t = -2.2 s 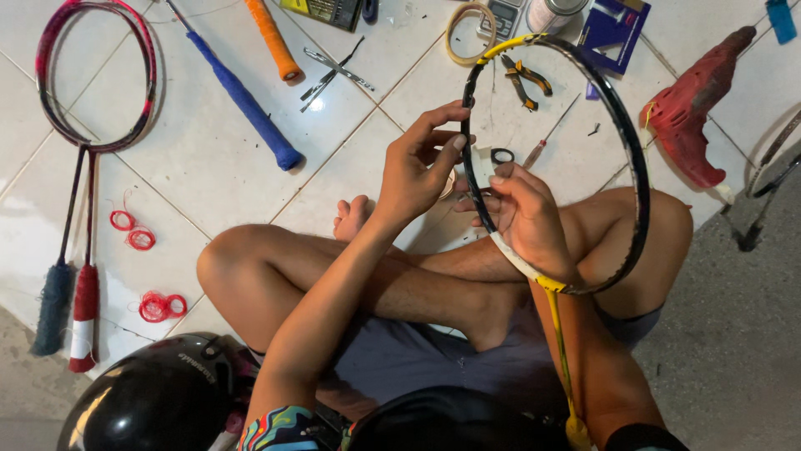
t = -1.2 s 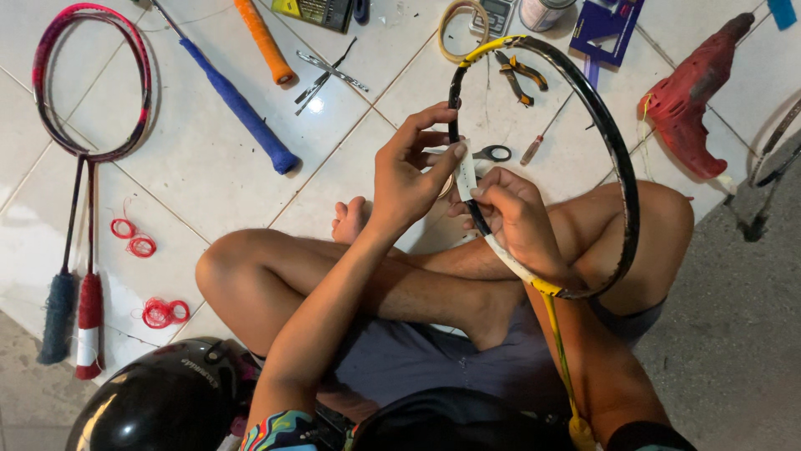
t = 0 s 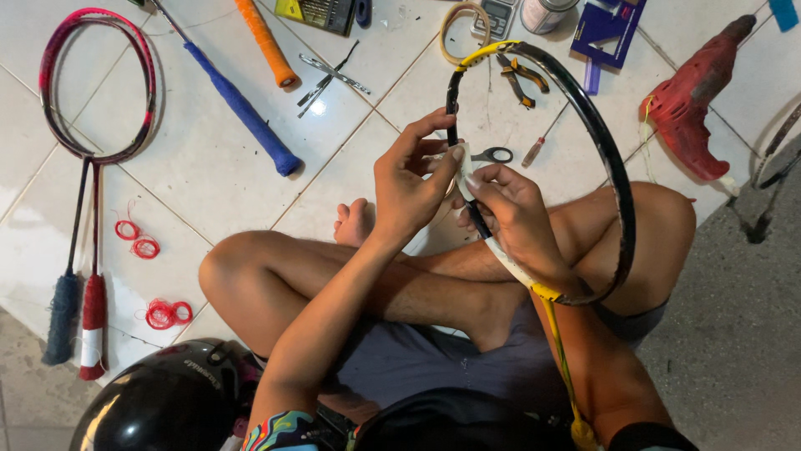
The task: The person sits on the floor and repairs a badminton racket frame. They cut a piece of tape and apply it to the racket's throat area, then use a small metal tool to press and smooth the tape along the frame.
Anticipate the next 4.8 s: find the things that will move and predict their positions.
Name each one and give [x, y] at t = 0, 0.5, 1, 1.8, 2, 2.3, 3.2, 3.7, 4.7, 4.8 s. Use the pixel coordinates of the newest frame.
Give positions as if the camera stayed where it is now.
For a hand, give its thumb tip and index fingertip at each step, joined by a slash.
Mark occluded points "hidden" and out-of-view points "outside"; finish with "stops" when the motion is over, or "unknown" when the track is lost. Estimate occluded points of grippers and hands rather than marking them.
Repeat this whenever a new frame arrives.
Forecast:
black and yellow badminton racket: [546, 293] [521, 312] [595, 243] [598, 231] [600, 232] [594, 234] [599, 235] [594, 232] [579, 239] [578, 239]
strip of masking tape: [464, 173] [472, 172] [508, 177] [515, 219] [507, 219] [505, 222] [508, 231] [503, 241] [491, 257] [490, 256]
left hand: [456, 149]/[449, 122] [458, 149]/[439, 108] [433, 136]/[438, 116] [476, 221]/[483, 221] [482, 230]/[484, 234] [483, 239]/[481, 247] [484, 240]/[479, 233] [480, 241]/[467, 243] [478, 270]/[481, 241] [476, 273]/[478, 252]
right hand: [465, 181]/[468, 179] [478, 178]/[477, 178] [529, 168]/[534, 161] [511, 233]/[533, 201] [511, 242]/[534, 213] [529, 251]/[535, 256] [516, 242]/[535, 221] [523, 240]/[534, 243] [499, 281]/[501, 267] [499, 280]/[503, 266]

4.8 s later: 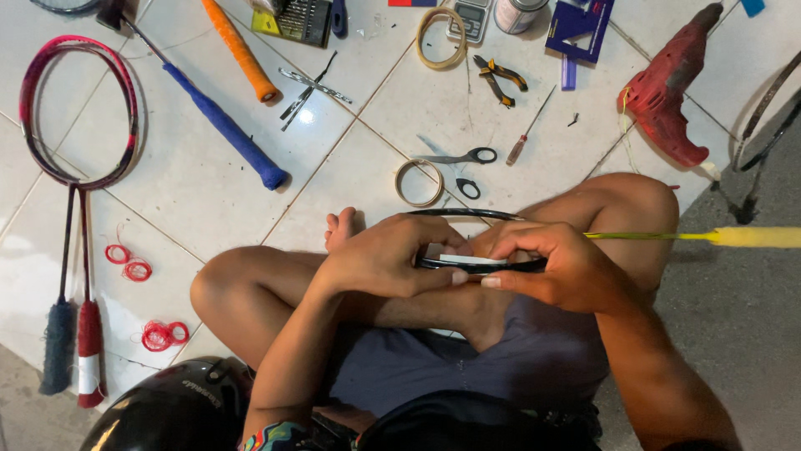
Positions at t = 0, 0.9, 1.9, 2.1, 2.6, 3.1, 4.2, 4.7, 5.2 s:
black and yellow badminton racket: [557, 238] [572, 231] [565, 238] [563, 240] [579, 234] [580, 233] [574, 233] [569, 233] [565, 233]
strip of masking tape: [473, 259] [476, 248] [456, 250] [463, 246] [490, 243] [486, 245] [483, 261] [481, 261] [471, 254]
left hand: [459, 278]/[461, 257] [475, 253]/[486, 234] [434, 271]/[464, 206] [438, 262]/[465, 193] [468, 236]/[474, 233] [448, 229]/[472, 199] [472, 276]/[477, 213] [464, 268]/[474, 224] [469, 259]/[480, 211]
right hand: [484, 282]/[487, 268] [497, 254]/[494, 228] [472, 245]/[464, 240] [502, 238]/[495, 229] [524, 243]/[519, 228] [532, 251]/[512, 217] [516, 274]/[505, 233] [502, 276]/[484, 245] [482, 260]/[472, 238]

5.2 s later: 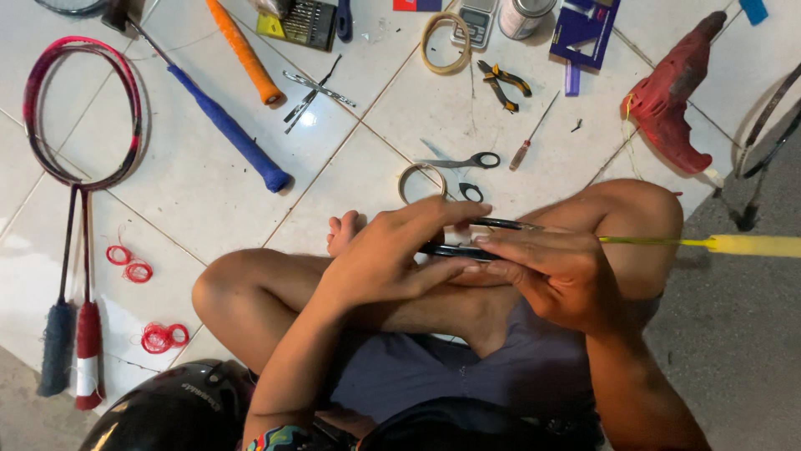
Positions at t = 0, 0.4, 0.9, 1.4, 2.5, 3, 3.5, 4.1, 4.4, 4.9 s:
black and yellow badminton racket: [571, 239] [564, 239] [576, 240] [593, 242] [595, 238] [600, 237] [592, 240] [552, 244] [533, 267] [519, 269]
strip of masking tape: [476, 259] [484, 259] [492, 252] [512, 250] [505, 239] [510, 225] [488, 224] [497, 126] [525, 136] [540, 110]
left hand: [473, 265]/[485, 217] [478, 263]/[486, 246] [488, 258]/[495, 238] [487, 251]/[498, 233] [492, 240]/[506, 227] [488, 230]/[496, 222] [482, 237]/[488, 207] [376, 136]/[399, 135] [383, 147]/[403, 126] [335, 130]/[387, 111]
right hand: [486, 266]/[476, 244] [494, 265]/[487, 246] [504, 254]/[496, 242] [507, 264]/[521, 215] [511, 239]/[511, 224] [539, 219]/[521, 206] [512, 222]/[506, 213] [529, 139]/[521, 129] [554, 148]/[549, 149] [546, 108]/[533, 102]

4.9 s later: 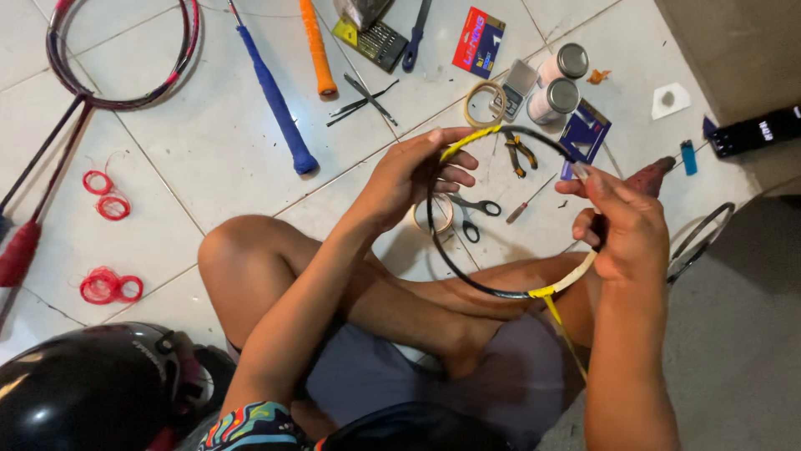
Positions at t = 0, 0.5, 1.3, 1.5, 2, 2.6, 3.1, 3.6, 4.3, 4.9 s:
black and yellow badminton racket: [543, 292] [539, 296] [536, 305] [539, 304] [539, 296] [538, 296] [538, 291] [534, 276] [541, 285] [538, 285]
strip of masking tape: [583, 175] [616, 184] [627, 198] [628, 199] [616, 193] [618, 201] [604, 186] [570, 169] [595, 179] [592, 178]
left hand: [437, 134]/[474, 135] [443, 152]/[456, 142] [452, 169]/[467, 135] [452, 168]/[468, 135] [450, 159]/[465, 129] [444, 156]/[463, 129] stops
right hand: [593, 174]/[575, 168] [625, 176]/[606, 170] [637, 194]/[610, 194] [639, 191]/[620, 184] [630, 183]/[606, 175] [631, 200]/[609, 178] [688, 225]/[655, 173] [661, 246]/[617, 225] [611, 221]/[614, 199] [601, 224]/[615, 204]

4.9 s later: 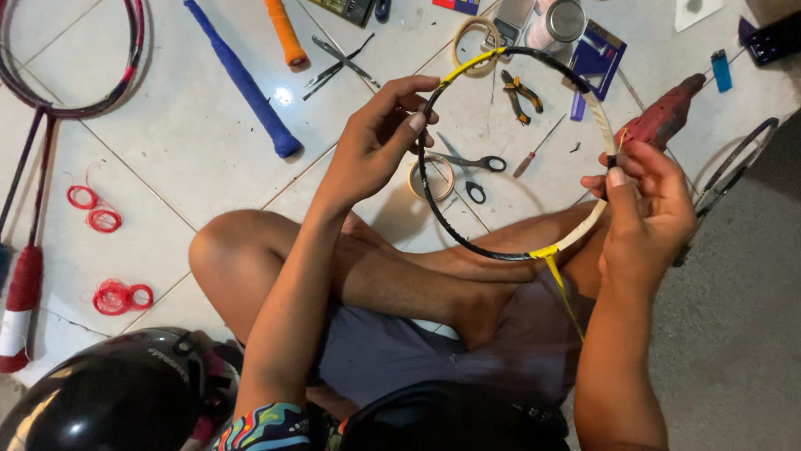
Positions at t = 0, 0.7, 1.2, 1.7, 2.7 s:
black and yellow badminton racket: [546, 253] [547, 257] [521, 256] [473, 251] [463, 245]
strip of masking tape: [601, 123] [614, 132] [549, 142] [481, 144] [469, 147]
thin roll of masking tape: [431, 178] [431, 178] [431, 178] [431, 178] [510, 130]
left hand: [420, 116]/[435, 84] [420, 118]/[437, 89] [409, 136]/[415, 116] [379, 146]/[381, 126] [375, 135]/[382, 124]
right hand: [616, 173]/[632, 147] [627, 182]/[642, 158] [567, 181]/[578, 153] [544, 99]/[545, 85] [520, 131]/[538, 136]

